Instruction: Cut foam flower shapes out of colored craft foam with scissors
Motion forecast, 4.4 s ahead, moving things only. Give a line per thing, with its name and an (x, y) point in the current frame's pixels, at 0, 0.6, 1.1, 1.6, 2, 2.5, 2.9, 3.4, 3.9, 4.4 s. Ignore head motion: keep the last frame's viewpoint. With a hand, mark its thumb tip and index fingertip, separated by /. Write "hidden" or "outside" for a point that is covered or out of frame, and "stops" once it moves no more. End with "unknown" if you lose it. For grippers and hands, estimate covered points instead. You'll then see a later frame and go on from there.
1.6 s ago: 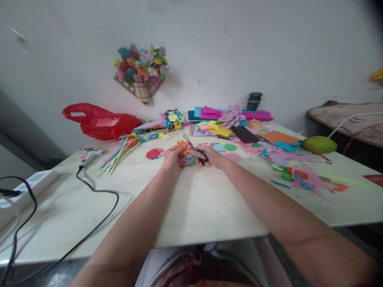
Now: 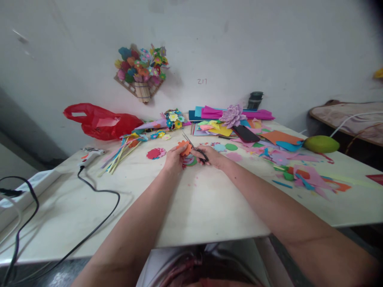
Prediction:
black-handled scissors: (196, 149) (196, 149) (196, 149) (196, 149) (195, 149) (198, 147) (202, 142) (201, 144) (200, 146) (200, 148)
orange foam flower: (185, 148) (185, 148) (185, 148) (184, 147) (184, 147) (181, 147) (192, 153) (190, 152) (185, 148) (186, 147)
left hand: (188, 145)/(185, 145) (188, 144)/(185, 145) (188, 144)/(185, 144) (187, 145)/(185, 144) (186, 145)/(184, 144) (188, 145)/(184, 147) (198, 153)/(195, 153) (194, 150)/(191, 150) (191, 145)/(188, 146) (189, 144)/(187, 147)
right hand: (191, 153)/(195, 157) (190, 154)/(195, 156) (189, 154)/(195, 156) (189, 154)/(195, 156) (189, 155)/(194, 157) (195, 151)/(197, 154) (196, 151)/(197, 144) (195, 152)/(196, 144) (196, 153)/(197, 151) (196, 151)/(200, 156)

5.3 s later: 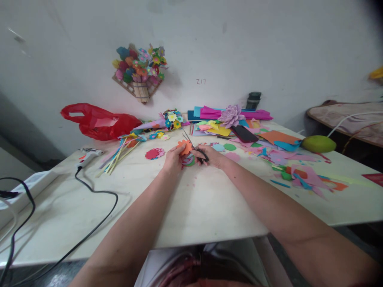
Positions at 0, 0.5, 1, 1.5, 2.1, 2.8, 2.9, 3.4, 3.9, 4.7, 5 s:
orange foam flower: (185, 147) (186, 147) (185, 147) (185, 148) (183, 147) (182, 148) (183, 148) (182, 148) (180, 147) (178, 146) (177, 144)

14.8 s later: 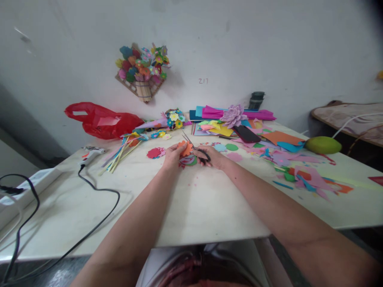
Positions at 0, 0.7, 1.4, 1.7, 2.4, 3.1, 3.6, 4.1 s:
black-handled scissors: (196, 149) (196, 149) (196, 149) (196, 149) (201, 143) (198, 143) (196, 146) (196, 147)
left hand: (189, 143)/(187, 146) (188, 143)/(186, 146) (188, 143)/(185, 145) (189, 145)/(186, 147) (196, 149)/(192, 148) (189, 147)/(187, 147) stops
right hand: (192, 152)/(195, 157) (191, 154)/(195, 157) (192, 154)/(197, 157) (193, 153)/(197, 157) (195, 152)/(197, 145) (194, 149)/(196, 149) (194, 152)/(197, 157) (193, 154)/(195, 157)

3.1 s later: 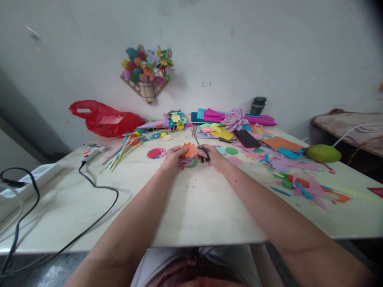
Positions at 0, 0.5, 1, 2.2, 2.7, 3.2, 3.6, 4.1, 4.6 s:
black-handled scissors: (199, 145) (196, 149) (196, 150) (195, 150) (194, 150) (202, 144) (203, 143) (206, 143) (206, 149)
orange foam flower: (189, 150) (189, 150) (188, 150) (187, 150) (186, 150) (192, 153) (193, 152) (191, 151) (180, 139)
left hand: (189, 149)/(187, 149) (190, 147)/(187, 148) (189, 146)/(185, 149) (188, 146)/(184, 149) (187, 146)/(183, 148) (191, 151)/(188, 152) (180, 139)/(189, 149) (188, 149)/(187, 150) (179, 142)/(178, 145)
right hand: (194, 151)/(196, 151) (194, 154)/(197, 159) (192, 156)/(195, 159) (191, 154)/(193, 157) (190, 155)/(193, 158) (195, 153)/(198, 146) (197, 150)/(200, 144) (197, 146)/(202, 144) (197, 149)/(202, 149)

